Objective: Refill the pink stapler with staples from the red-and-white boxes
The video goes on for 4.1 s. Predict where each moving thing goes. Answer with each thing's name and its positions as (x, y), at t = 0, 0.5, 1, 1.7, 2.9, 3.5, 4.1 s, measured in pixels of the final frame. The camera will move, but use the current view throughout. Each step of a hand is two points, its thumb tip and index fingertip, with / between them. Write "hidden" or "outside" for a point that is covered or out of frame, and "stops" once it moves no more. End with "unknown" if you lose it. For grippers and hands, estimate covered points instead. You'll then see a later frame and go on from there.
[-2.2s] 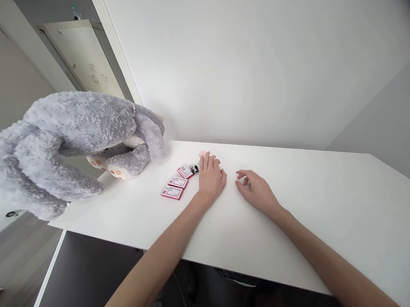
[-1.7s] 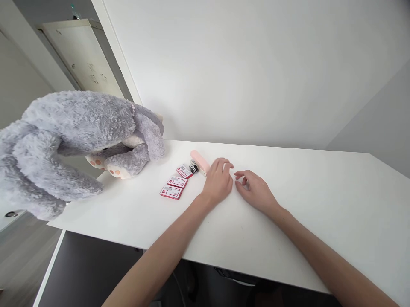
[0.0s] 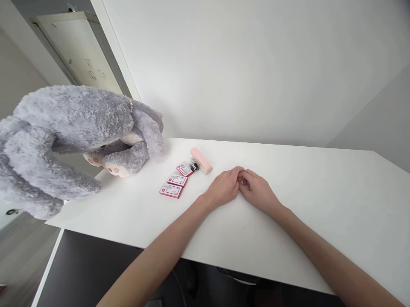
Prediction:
left hand: (237, 182)/(247, 175) (237, 182)/(247, 176) (237, 182)/(247, 175) (237, 181)/(247, 175) (236, 181)/(247, 175) (233, 183)/(241, 176) (180, 183)/(165, 171)

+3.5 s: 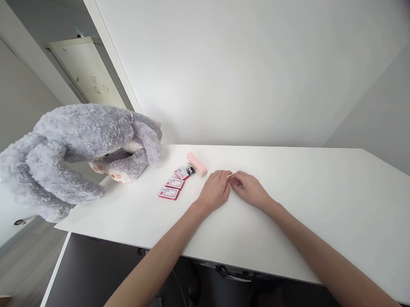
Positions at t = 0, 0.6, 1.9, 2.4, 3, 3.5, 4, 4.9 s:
red-and-white staple box: (175, 183) (172, 183) (196, 197) (236, 186) (232, 179) (233, 177) (226, 172) (226, 172)
red-and-white staple box: (168, 194) (168, 193) (189, 206) (230, 191) (224, 187) (223, 190) stops
left hand: (226, 184)/(234, 177) (178, 186)/(164, 176) (201, 204)/(194, 191) (241, 196)/(239, 182) (237, 188)/(232, 174) (234, 181)/(227, 168) (225, 172)/(214, 170) (224, 171)/(218, 172)
right hand: (233, 182)/(229, 185) (235, 183)/(231, 184) (234, 183)/(230, 184) (236, 174)/(234, 174) (234, 173)/(232, 171) (236, 172)/(232, 177) (239, 169)/(233, 171) (234, 176)/(231, 172)

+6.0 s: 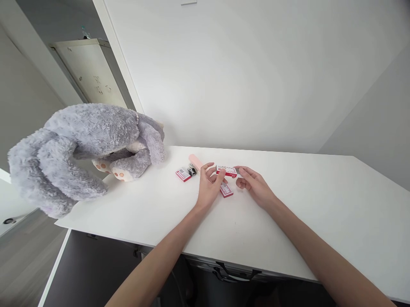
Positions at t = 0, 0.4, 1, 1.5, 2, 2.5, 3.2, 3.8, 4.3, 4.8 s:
red-and-white staple box: (226, 171) (222, 170) (211, 166) (208, 166) (211, 168) (214, 170) (215, 169) stops
left hand: (224, 169)/(217, 166) (231, 173)/(233, 174) (216, 168)/(213, 169) (213, 168)/(211, 171) (217, 172)/(212, 172) (219, 174)/(212, 175) (220, 175)/(213, 173) (222, 175)/(214, 174) stops

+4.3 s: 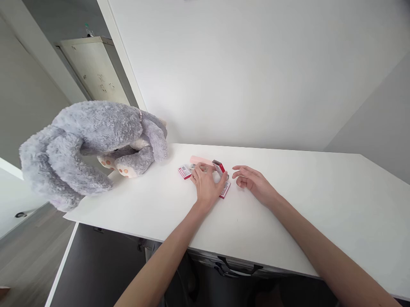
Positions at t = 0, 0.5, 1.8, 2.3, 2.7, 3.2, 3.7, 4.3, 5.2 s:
red-and-white staple box: (220, 168) (220, 168) (222, 175) (228, 178) (227, 175) (211, 167) (217, 166) (220, 167) (209, 164)
left hand: (225, 173)/(217, 172) (226, 174)/(218, 173) (228, 181)/(235, 181) (233, 184)/(240, 183) (233, 180)/(239, 184) (216, 170)/(220, 167) (224, 169)/(225, 171) (227, 170)/(228, 173) (215, 164)/(219, 170)
right hand: (241, 169)/(233, 170) (241, 168)/(233, 170) (227, 184)/(222, 181) (226, 185)/(224, 185) (229, 183)/(225, 181) (234, 176)/(231, 169) (235, 177)/(235, 170) (233, 178)/(230, 172) (227, 187)/(224, 179)

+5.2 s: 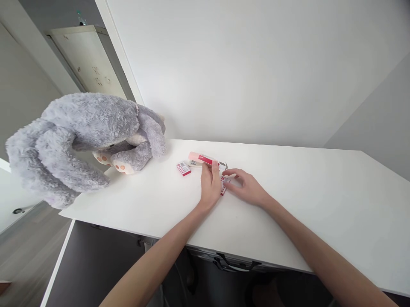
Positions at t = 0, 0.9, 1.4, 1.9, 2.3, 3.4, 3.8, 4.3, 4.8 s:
pink stapler: (197, 159) (197, 159) (197, 159) (197, 159) (197, 159) (197, 159) (197, 159) (197, 159) (206, 159)
red-and-white staple box: (208, 160) (207, 161) (213, 159) (220, 160) (232, 164) (192, 174) stops
red-and-white staple box: (224, 187) (233, 168) (228, 177) (228, 185) (228, 185) (228, 185) hidden hidden hidden
left hand: (214, 161)/(218, 166) (213, 162)/(218, 163) (220, 162)/(218, 164) (228, 165)/(228, 165) (238, 172)/(241, 169) (215, 170)/(216, 163) (226, 177)/(229, 176) (211, 176)/(216, 171) (211, 168)/(209, 156)
right hand: (226, 183)/(223, 175) (233, 169)/(231, 166) (224, 186)/(224, 173) (239, 163)/(231, 173) (240, 168)/(238, 179) (232, 171)/(236, 179) (231, 178)/(226, 178) stops

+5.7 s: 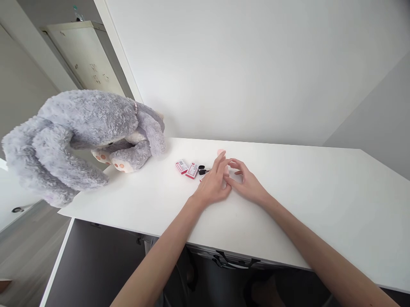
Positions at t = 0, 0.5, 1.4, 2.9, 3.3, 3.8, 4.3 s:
pink stapler: (225, 165) (235, 168) (233, 172) (235, 172) (235, 171) (236, 171) (240, 168)
left hand: (226, 182)/(234, 161) (220, 177)/(227, 169) (223, 176)/(225, 174) (231, 175)/(227, 179) (230, 176)/(226, 180) (232, 177)/(228, 179) (233, 180)/(231, 180)
right hand: (226, 177)/(230, 160) (237, 174)/(235, 168) (230, 179)/(228, 170) (230, 172)/(230, 169) (230, 172)/(230, 169) (234, 169)/(233, 165) (246, 159)/(237, 160)

